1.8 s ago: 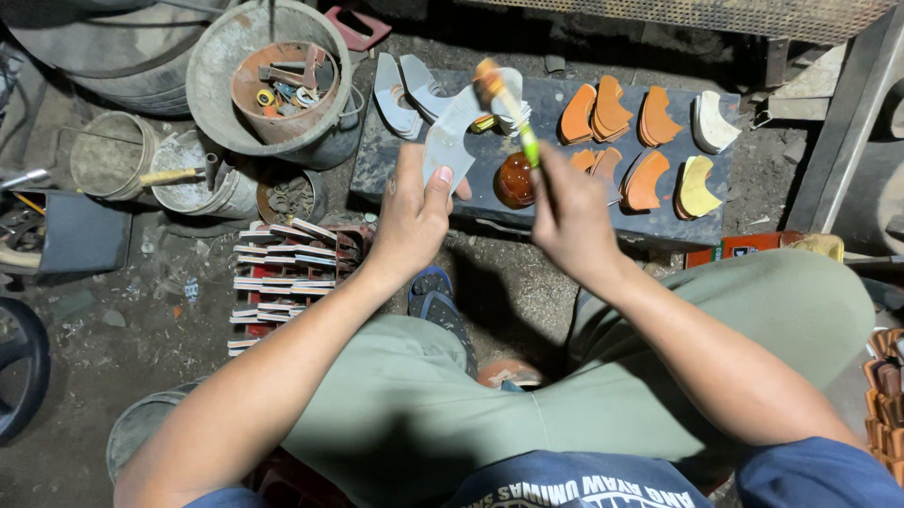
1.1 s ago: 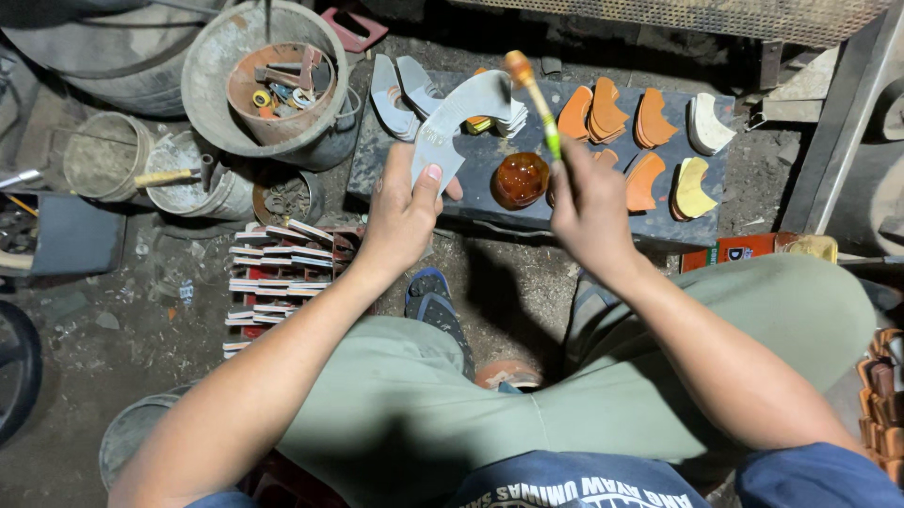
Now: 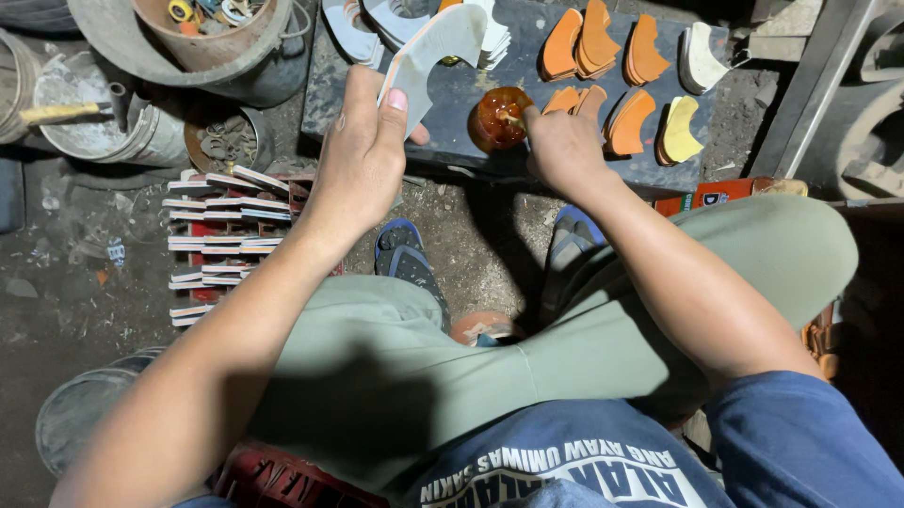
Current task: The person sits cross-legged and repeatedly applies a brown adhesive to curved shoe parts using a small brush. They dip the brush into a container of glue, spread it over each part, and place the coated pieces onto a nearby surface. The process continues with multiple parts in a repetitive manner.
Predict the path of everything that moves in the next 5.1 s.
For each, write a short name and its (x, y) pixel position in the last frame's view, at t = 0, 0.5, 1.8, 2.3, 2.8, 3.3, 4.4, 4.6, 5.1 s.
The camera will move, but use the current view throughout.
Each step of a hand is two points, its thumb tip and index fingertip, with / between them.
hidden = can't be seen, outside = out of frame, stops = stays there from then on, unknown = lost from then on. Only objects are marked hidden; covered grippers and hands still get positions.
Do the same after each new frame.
glue brush with green handle: (525, 116) (515, 124) (562, 63) (514, 96) (495, 104) (515, 76) (556, 54) (539, 85) (566, 67)
curved light grey shoe part: (421, 56) (422, 61) (407, 63) (436, 50) (461, 31) (457, 45) (469, 67) (470, 74) (484, 91)
left hand: (394, 87)/(399, 85) (398, 93)/(402, 87) (403, 106)/(355, 53) (409, 114)/(363, 43) (430, 106)/(387, 34) (426, 106)/(384, 34) (421, 129)/(392, 53) (420, 130)/(390, 52) (425, 146)/(405, 66)
right hand: (542, 151)/(537, 129) (542, 152)/(530, 127) (592, 134)/(583, 94) (562, 153)/(559, 128) (548, 151)/(546, 128) (544, 137)/(544, 117) (579, 113)/(579, 99) (580, 128)/(579, 111) (605, 114)/(604, 94)

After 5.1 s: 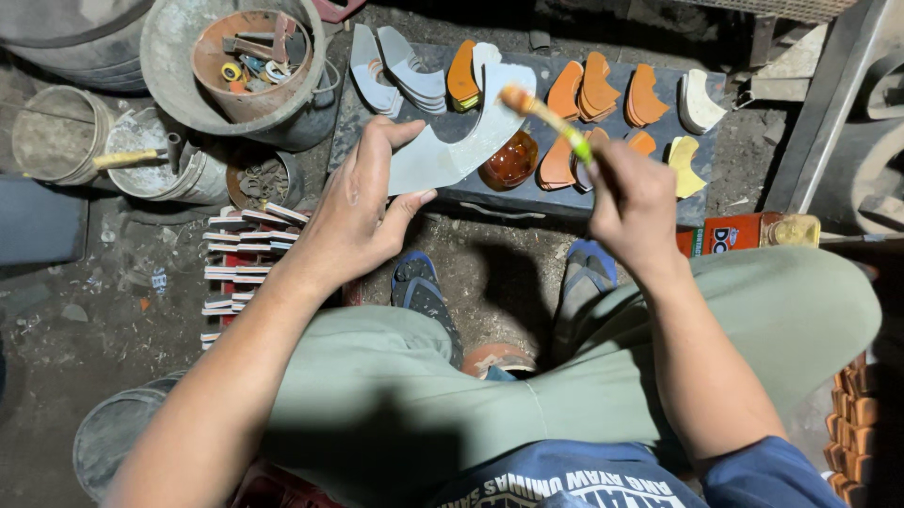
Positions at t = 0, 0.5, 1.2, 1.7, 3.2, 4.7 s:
glue brush with green handle: (555, 123) (581, 100) (579, 99) (552, 135) (577, 107) (509, 145)
curved light grey shoe part: (477, 147) (489, 156) (493, 158) (475, 154) (479, 142) (466, 126)
left hand: (427, 194)/(409, 128) (428, 202)/(420, 134) (436, 206)/(429, 139) (427, 197)/(417, 134) (433, 189)/(413, 137) (434, 172)/(409, 120)
right hand: (593, 162)/(590, 145) (611, 152)/(605, 141) (610, 151)/(605, 137) (598, 171)/(590, 154) (613, 147)/(608, 135) (552, 189)/(548, 171)

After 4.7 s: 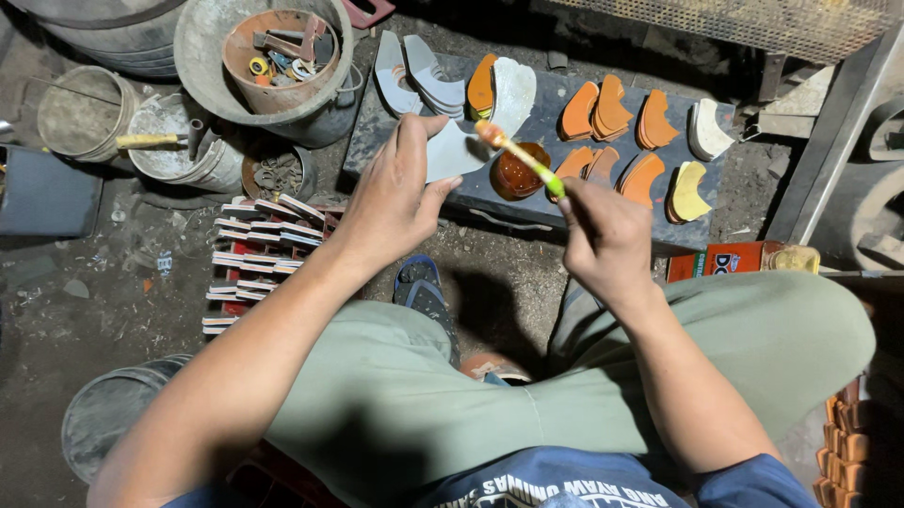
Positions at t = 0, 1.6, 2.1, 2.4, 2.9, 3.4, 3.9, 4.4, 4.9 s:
glue brush with green handle: (525, 159) hidden hidden hidden (595, 176) (600, 181) (605, 190) stops
curved light grey shoe part: (487, 138) (287, 313) (314, 311) (315, 313) (316, 326) (315, 323) (313, 328) (315, 324) (321, 323)
left hand: (452, 179)/(434, 128) (285, 315)/(268, 306) (318, 311)/(297, 312) (314, 315)/(296, 317) (310, 325)/(294, 326) (314, 324)/(299, 318) (310, 329)/(303, 314) (314, 326)/(311, 309) (322, 323)/(319, 313)

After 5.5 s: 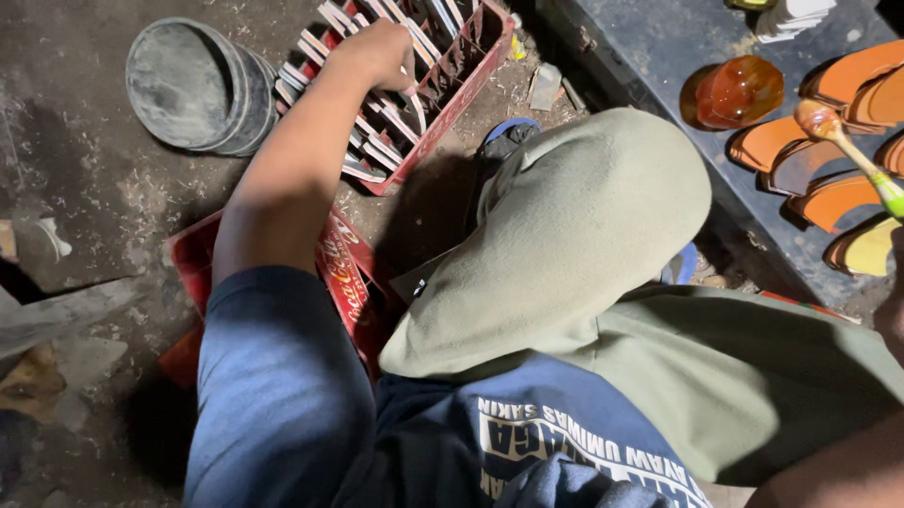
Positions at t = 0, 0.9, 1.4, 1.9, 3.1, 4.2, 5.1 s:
glue brush with green handle: (864, 164) (842, 154) (841, 163) outside outside outside hidden
left hand: (410, 97)/(416, 79) (403, 109)/(400, 100) (428, 91)/(425, 90) (479, 74)/(471, 63) outside (852, 69)/(855, 72) outside/(840, 11)
right hand: (827, 280)/(837, 244) (823, 276)/(831, 236) (870, 284)/(893, 232) outside outside (850, 73)/(872, 110) (777, 124)/(802, 105)

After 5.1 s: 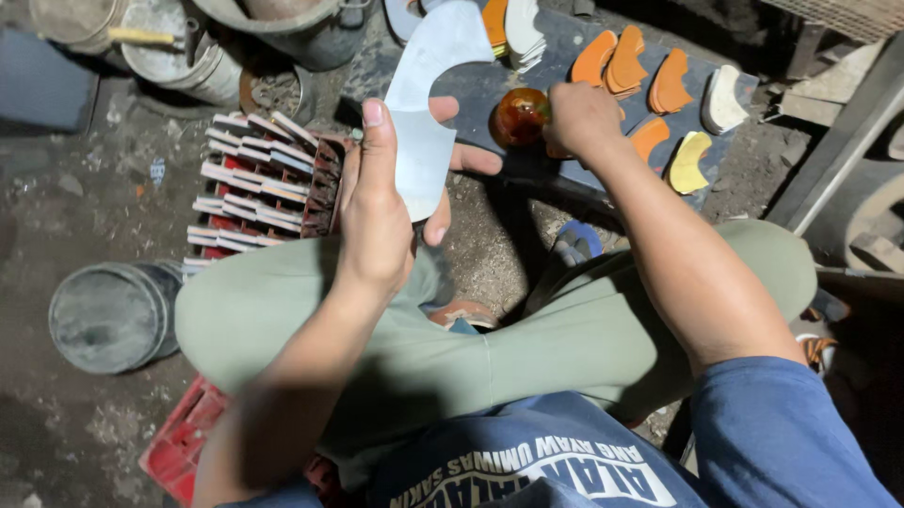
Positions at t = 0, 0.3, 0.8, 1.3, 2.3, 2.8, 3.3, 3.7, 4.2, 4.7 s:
glue brush with green handle: hidden hidden (546, 116) (546, 123) (549, 103) (550, 117) (543, 115) (583, 77) (569, 85) (545, 120)
curved light grey shoe part: (415, 99) (455, 69) (434, 104) (429, 112) (434, 113) (427, 108) (411, 98) (395, 113) (398, 116) (427, 120)
left hand: (361, 105)/(453, 107) (412, 78)/(490, 82) (405, 115)/(461, 118) (399, 121)/(456, 123) (404, 124)/(467, 126) (397, 121)/(461, 122) (371, 120)/(445, 132) (365, 132)/(430, 135) (407, 150)/(418, 154) (423, 161)/(441, 170)
right hand: (553, 129)/(560, 110) (560, 128)/(571, 109) (558, 141)/(562, 118) (558, 137)/(567, 124) (563, 136)/(564, 114) (573, 147)/(570, 120) (571, 150)/(566, 122) (600, 146)/(593, 114) (587, 154)/(581, 123) (570, 162)/(566, 125)

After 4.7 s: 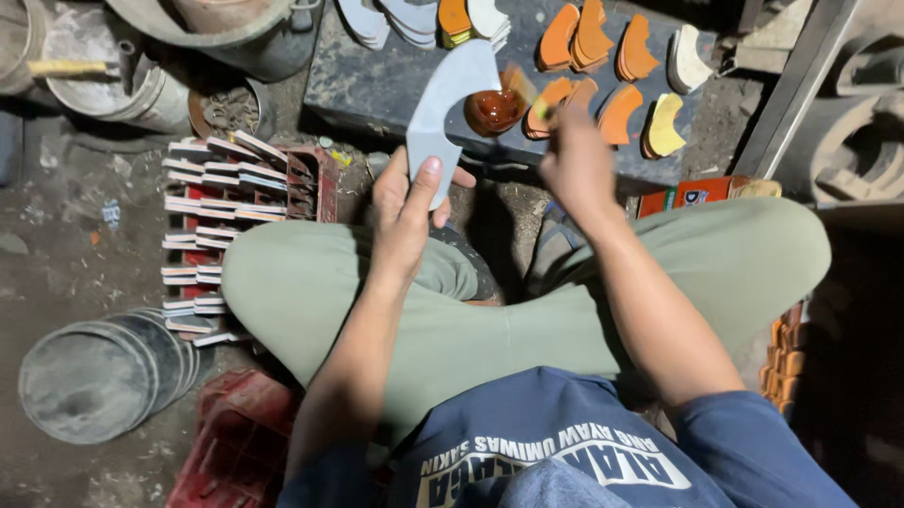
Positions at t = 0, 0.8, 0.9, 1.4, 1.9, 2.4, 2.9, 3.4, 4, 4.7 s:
glue brush with green handle: (534, 99) (593, 50) (600, 50) (485, 135) (470, 137) (494, 105) (472, 128) (455, 144) (475, 125) (492, 101)
curved light grey shoe part: (429, 113) (403, 111) (405, 111) (433, 115) (423, 113) (421, 111) (419, 109) (424, 106) (424, 105) (413, 100)
left hand: (432, 155)/(448, 162) (406, 152)/(427, 158) (406, 152)/(428, 156) (428, 159)/(442, 161) (418, 158)/(434, 146) (418, 160)/(433, 150) (420, 156)/(433, 155) (421, 157)/(435, 153) (426, 162)/(438, 160) (416, 165)/(425, 163)
right hand: (564, 138)/(556, 101) (607, 104)/(608, 79) (610, 109)/(613, 85) (532, 168)/(525, 147) (527, 165)/(515, 142) (529, 154)/(521, 130) (512, 166)/(506, 142) (502, 174)/(496, 153) (506, 169)/(502, 146) (508, 163)/(506, 137)

